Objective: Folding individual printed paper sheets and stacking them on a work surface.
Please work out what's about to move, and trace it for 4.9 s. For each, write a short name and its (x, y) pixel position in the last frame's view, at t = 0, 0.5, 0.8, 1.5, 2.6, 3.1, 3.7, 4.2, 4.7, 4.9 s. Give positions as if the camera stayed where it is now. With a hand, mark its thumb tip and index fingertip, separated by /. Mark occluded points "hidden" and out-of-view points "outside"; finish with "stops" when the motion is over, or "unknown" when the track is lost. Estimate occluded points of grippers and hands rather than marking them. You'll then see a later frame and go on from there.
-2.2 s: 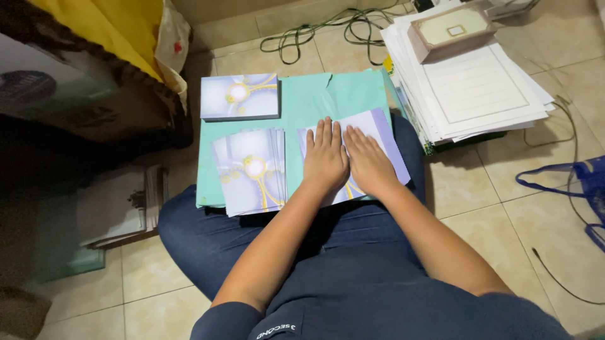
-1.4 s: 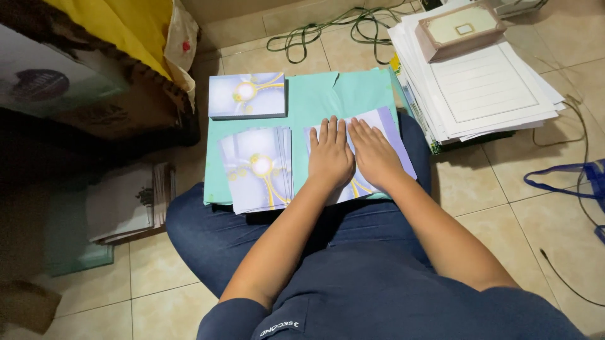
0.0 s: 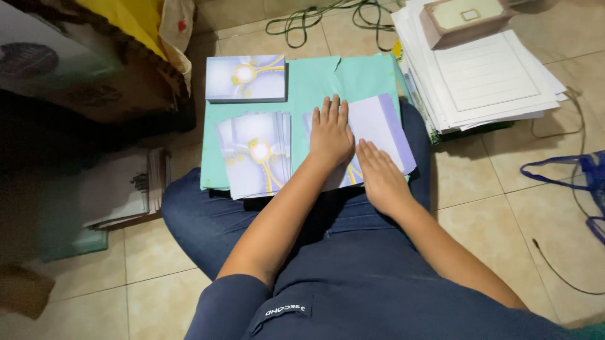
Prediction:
lavender printed paper sheet: (337, 151) (340, 151) (315, 153) (250, 152) stops
lavender printed paper sheet: (378, 127) (378, 127) (378, 127) (362, 138) (354, 140) (336, 143) stops
left hand: (347, 127)/(343, 103) (354, 202)/(355, 161) (298, 187)/(316, 158) (360, 155)/(355, 129) (349, 130)/(352, 128) (322, 122)/(294, 100) (350, 132)/(345, 109) stops
right hand: (368, 169)/(357, 146) (363, 134)/(354, 118) (389, 146)/(403, 131) (381, 158)/(414, 137) (355, 179)/(363, 144) (360, 163)/(356, 147) (366, 143)/(355, 121) (362, 134)/(350, 112) (368, 151)/(358, 128) (358, 130)/(350, 106)

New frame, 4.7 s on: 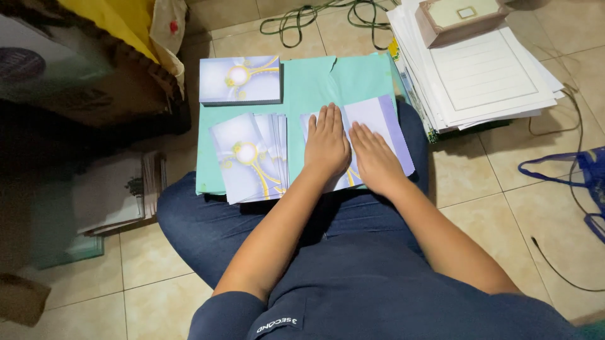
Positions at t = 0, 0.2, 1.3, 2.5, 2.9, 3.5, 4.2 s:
lavender printed paper sheet: (333, 151) (330, 150) (331, 150) (332, 152) (333, 149) (276, 145) (253, 155)
lavender printed paper sheet: (378, 121) (378, 121) (378, 121) (378, 121) (378, 121) (378, 121) (354, 142)
left hand: (342, 133)/(337, 109) (340, 132)/(336, 107) (340, 131)/(334, 107) (341, 134)/(335, 110) (340, 133)/(332, 109) (288, 179)/(304, 157) (358, 154)/(354, 126)
right hand: (361, 152)/(351, 130) (350, 131)/(342, 108) (357, 143)/(346, 121) (358, 145)/(342, 122) (364, 159)/(352, 137) (370, 158)/(362, 141) (387, 147)/(408, 128)

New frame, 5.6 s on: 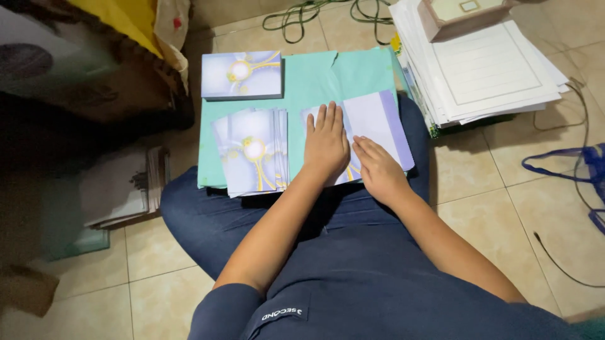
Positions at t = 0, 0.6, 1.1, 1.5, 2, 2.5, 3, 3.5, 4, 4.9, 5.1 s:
lavender printed paper sheet: (333, 145) (332, 146) (330, 149) (332, 147) (333, 146) (332, 145) (333, 152) (248, 154) stops
lavender printed paper sheet: (375, 121) (375, 121) (375, 121) (375, 121) (375, 121) (375, 121) (375, 121) (375, 121) (361, 133) (323, 143) (322, 140)
left hand: (344, 133)/(339, 109) (340, 134)/(337, 110) (342, 132)/(338, 106) (340, 128)/(336, 104) (340, 128)/(339, 104) (340, 128)/(331, 104) (348, 191)/(354, 157) (291, 188)/(280, 162) (360, 169)/(362, 143) (348, 137)/(346, 115) (347, 136)/(346, 113)
right hand: (364, 161)/(352, 143) (367, 167)/(351, 145) (361, 162)/(351, 138) (354, 131)/(344, 108) (356, 134)/(346, 112) (365, 160)/(354, 138) (356, 120)/(348, 99) (384, 147)/(413, 128) (393, 160)/(406, 142) (360, 166)/(349, 151) (361, 152)/(352, 132)

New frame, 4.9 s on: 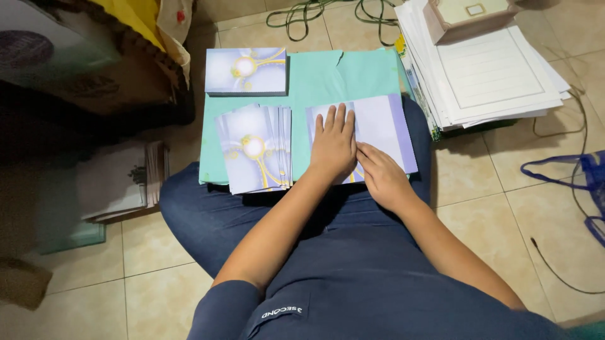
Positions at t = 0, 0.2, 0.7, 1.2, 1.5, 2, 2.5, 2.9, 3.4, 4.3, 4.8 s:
lavender printed paper sheet: (335, 144) (334, 143) (338, 141) (339, 145) (338, 146) (338, 145) (338, 144) (338, 147) (338, 146) (338, 147) (330, 165)
left hand: (352, 137)/(351, 114) (352, 135)/(351, 112) (352, 133)/(349, 109) (351, 129)/(346, 106) (350, 129)/(344, 105) (350, 128)/(345, 104) (349, 129)/(351, 105) (348, 129)/(345, 106) (349, 129)/(345, 105) (349, 129)/(344, 105) (334, 193)/(348, 170)
right hand: (365, 167)/(354, 151) (365, 152)/(356, 131) (369, 152)/(358, 130) (372, 172)/(363, 147) (361, 126)/(353, 102) (366, 148)/(354, 125) (371, 171)/(362, 147) (363, 133)/(355, 109) (361, 129)/(351, 107) (366, 144)/(359, 121) (375, 143)/(362, 126)

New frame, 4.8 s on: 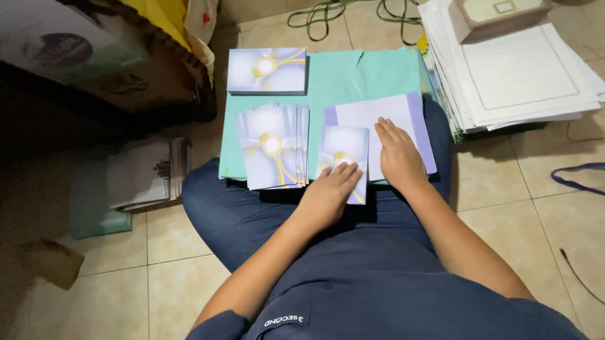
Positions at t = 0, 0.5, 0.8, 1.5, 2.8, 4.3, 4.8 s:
lavender printed paper sheet: (343, 163) (270, 146) stops
lavender printed paper sheet: (375, 132) (375, 132) (379, 134) (353, 140) (351, 143) (353, 145) (357, 151)
left hand: (346, 192)/(361, 169) (323, 176)/(300, 137) (383, 143)/(379, 116) (325, 119)/(327, 103) (362, 131)/(360, 105) (362, 125)/(357, 100) (381, 174)/(372, 138)
right hand: (389, 143)/(377, 125) (411, 141)/(439, 119) (408, 149)/(428, 131) (376, 163)/(371, 143) (374, 118)/(367, 97) (384, 165)/(375, 141) (376, 131)/(369, 110)

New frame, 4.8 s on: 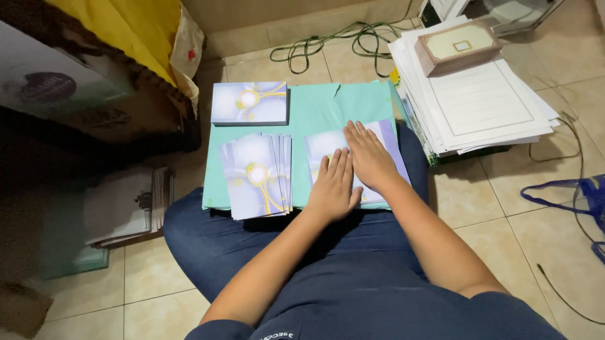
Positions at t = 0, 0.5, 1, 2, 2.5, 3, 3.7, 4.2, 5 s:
lavender printed paper sheet: (337, 168) (323, 166) (260, 165) stops
lavender printed paper sheet: (388, 140) (388, 140) (388, 140) (356, 152) (342, 152) (331, 160) stops
left hand: (360, 189)/(349, 155) (322, 197)/(342, 170) (299, 199)/(288, 169) (360, 176)/(355, 147) (340, 158)/(339, 146) (346, 149)/(342, 127) (344, 147)/(338, 124) (343, 147)/(343, 123) (341, 145)/(336, 122)
right hand: (353, 149)/(345, 129) (353, 133)/(354, 119) (355, 134)/(356, 118) (387, 162)/(401, 142) (353, 173)/(350, 151) (364, 167)/(350, 146) (361, 158)/(349, 138) (368, 183)/(357, 161) (360, 158)/(347, 138)

